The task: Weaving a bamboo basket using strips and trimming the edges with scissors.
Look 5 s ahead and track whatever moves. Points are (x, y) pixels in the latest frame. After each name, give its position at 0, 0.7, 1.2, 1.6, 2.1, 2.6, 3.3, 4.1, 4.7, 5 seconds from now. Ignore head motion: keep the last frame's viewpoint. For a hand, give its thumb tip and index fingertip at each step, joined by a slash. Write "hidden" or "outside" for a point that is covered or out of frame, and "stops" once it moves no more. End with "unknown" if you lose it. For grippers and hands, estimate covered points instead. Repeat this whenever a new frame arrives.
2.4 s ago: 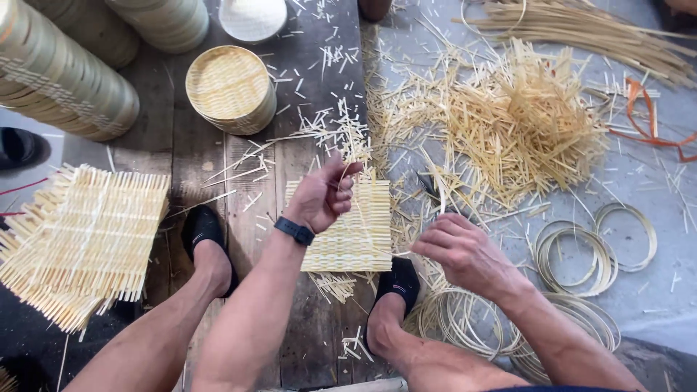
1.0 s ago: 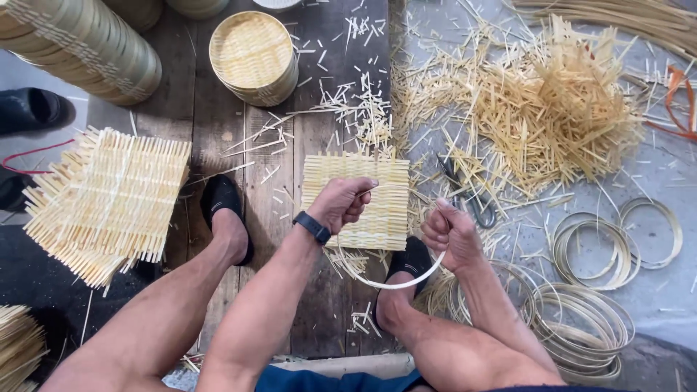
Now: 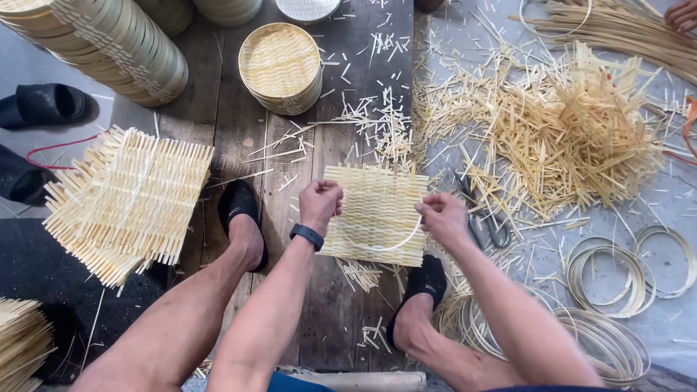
woven bamboo mat shaped into a round tray: (374, 216) (374, 216) (374, 216) (374, 216) (391, 198) (378, 200) (369, 208) (404, 197) (390, 204) (400, 206)
thin bamboo hoop: (377, 246) (372, 219) (373, 219) (374, 221) (386, 206) (372, 216) (366, 219) hidden hidden hidden
round dark wooden mold: hidden hidden hidden hidden hidden hidden hidden (391, 211) (373, 204) (383, 210)
left hand: (340, 186)/(336, 184) (333, 210)/(331, 202) (335, 213)/(331, 205) (335, 213)/(330, 208) (376, 186)/(379, 179) (373, 189)/(372, 187) (367, 178)/(366, 184) (388, 206)/(387, 176) (393, 209)/(351, 185) (397, 231)/(381, 179)
right hand: (416, 207)/(422, 204) (407, 218)/(413, 212) (408, 221)/(414, 216) (411, 219)/(416, 214) (349, 251)/(355, 215) (380, 198)/(376, 181) (385, 180)/(390, 191) (549, 213)/(559, 216) (476, 245)/(491, 233) (480, 239)/(477, 227)

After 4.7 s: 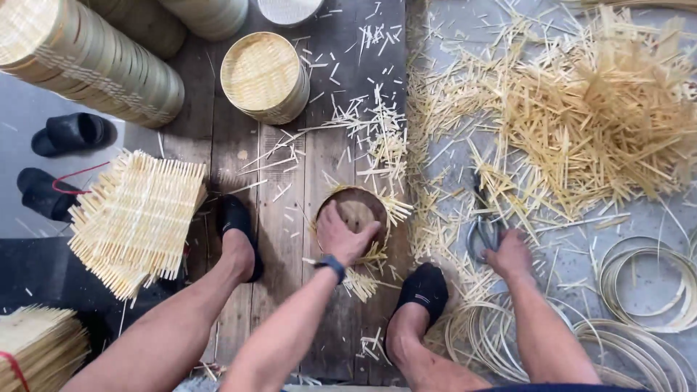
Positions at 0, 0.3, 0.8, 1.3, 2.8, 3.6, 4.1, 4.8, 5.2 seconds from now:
woven bamboo mat shaped into a round tray: (355, 222) (358, 227) (350, 231) (349, 230) (365, 239) (362, 236) (364, 241) stops
large metal scissors: (482, 220) (488, 227) (437, 232) (430, 252) (420, 230) (430, 230) (419, 227) (428, 233) (415, 227)
round dark wooden mold: (353, 219) (359, 225) (351, 229) (352, 228) (368, 238) (364, 235) (365, 241) stops
left hand: (374, 223)/(330, 200) (377, 246)/(353, 194) (368, 252)/(352, 205) (379, 244)/(343, 205) (379, 268)/(379, 217) (369, 263)/(367, 211) (353, 267)/(381, 226) (362, 265)/(370, 218) (359, 269)/(373, 222)
right hand: (485, 255)/(504, 241) (474, 252)/(473, 238) (401, 252)/(406, 257) (422, 270)/(443, 267) (426, 240)/(445, 232) (441, 237)/(454, 236) (428, 236)/(448, 227) (446, 242)/(452, 235) (433, 240)/(444, 232)

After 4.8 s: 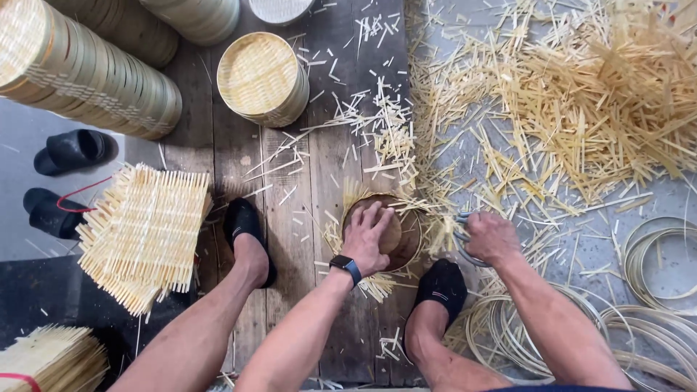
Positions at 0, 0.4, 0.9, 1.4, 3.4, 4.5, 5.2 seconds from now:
woven bamboo mat shaped into a round tray: (382, 233) (381, 236) (383, 234) (379, 233) (393, 253) (401, 245) (400, 228)
large metal scissors: (449, 223) (435, 218) (441, 227) (449, 222) hidden (490, 219) (490, 219)
round dark wooden mold: (383, 232) (381, 234) (383, 233) (380, 232) (395, 252) (403, 241) (402, 227)
left hand: (382, 257)/(390, 209) (379, 261)/(393, 213) (404, 253)/(382, 207) (400, 252)/(373, 205) (404, 218)/(393, 202) (362, 229)/(357, 230) (383, 248)/(384, 243)

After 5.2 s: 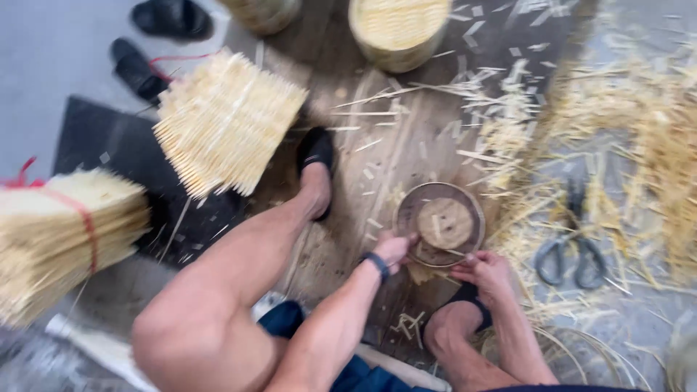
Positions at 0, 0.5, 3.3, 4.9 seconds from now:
woven bamboo mat shaped into a round tray: (439, 224) (470, 189) hidden hidden
round dark wooden mold: (441, 224) (472, 188) hidden hidden
left hand: (416, 237)/(418, 233) (454, 281)/(435, 271) unknown
right hand: (466, 258)/(464, 258) (496, 214)/(492, 224) outside (362, 29)/(359, 37)

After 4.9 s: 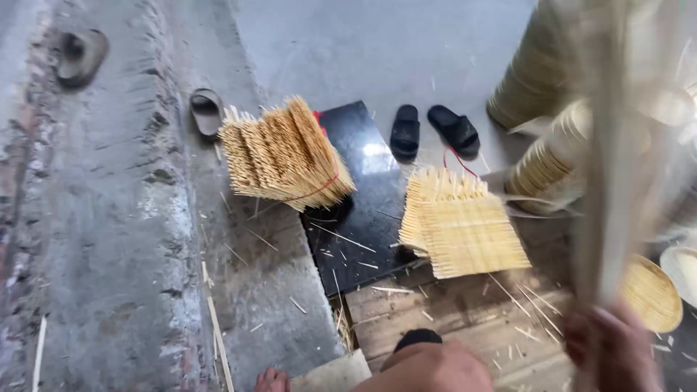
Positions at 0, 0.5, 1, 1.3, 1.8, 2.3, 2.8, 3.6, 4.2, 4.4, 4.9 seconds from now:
woven bamboo mat shaped into a round tray: hidden hidden outside outside outside outside outside outside outside (526, 358) (530, 375)
bundle of long pale bamboo strips: (610, 174) outside outside (567, 97) hidden hidden hidden hidden hidden hidden hidden

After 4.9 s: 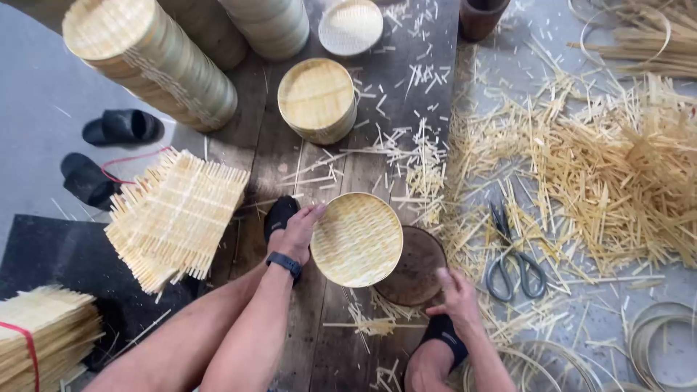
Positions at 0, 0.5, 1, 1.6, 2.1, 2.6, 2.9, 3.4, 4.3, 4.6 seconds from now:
woven bamboo mat shaped into a round tray: (356, 240) (393, 254) (393, 215) (312, 85) (322, 76) stops
round dark wooden mold: (412, 267) (387, 230) (387, 230) (387, 230) (387, 230) (387, 230) (387, 230) hidden hidden hidden
square woven bamboo mat: (191, 216) (191, 216) (191, 216) (191, 216) (191, 216) (198, 185) (177, 163) (390, 244) (394, 235) (394, 235)
bunch of coiled bamboo hoops: (667, 348) (667, 348) (667, 348) (667, 348) (667, 348) (667, 348) (667, 348) (667, 348) outside (683, 351)
left hand: (321, 208)/(325, 207) (367, 225)/(362, 217) (367, 255)/(380, 243) (317, 124)/(324, 116) (294, 140)/(283, 110) (306, 179)/(308, 153) (312, 219)/(317, 203) (364, 258)/(358, 234) (323, 216)/(306, 205) (299, 205)/(282, 198)
right hand: (445, 272)/(439, 269) (435, 276)/(436, 265) (447, 299)/(443, 293) (447, 308)/(446, 303) (431, 291)/(432, 284) (409, 270)/(406, 271) (432, 264)/(423, 262) (422, 254)/(424, 248) (627, 350)/(674, 356) (615, 351)/(622, 348)

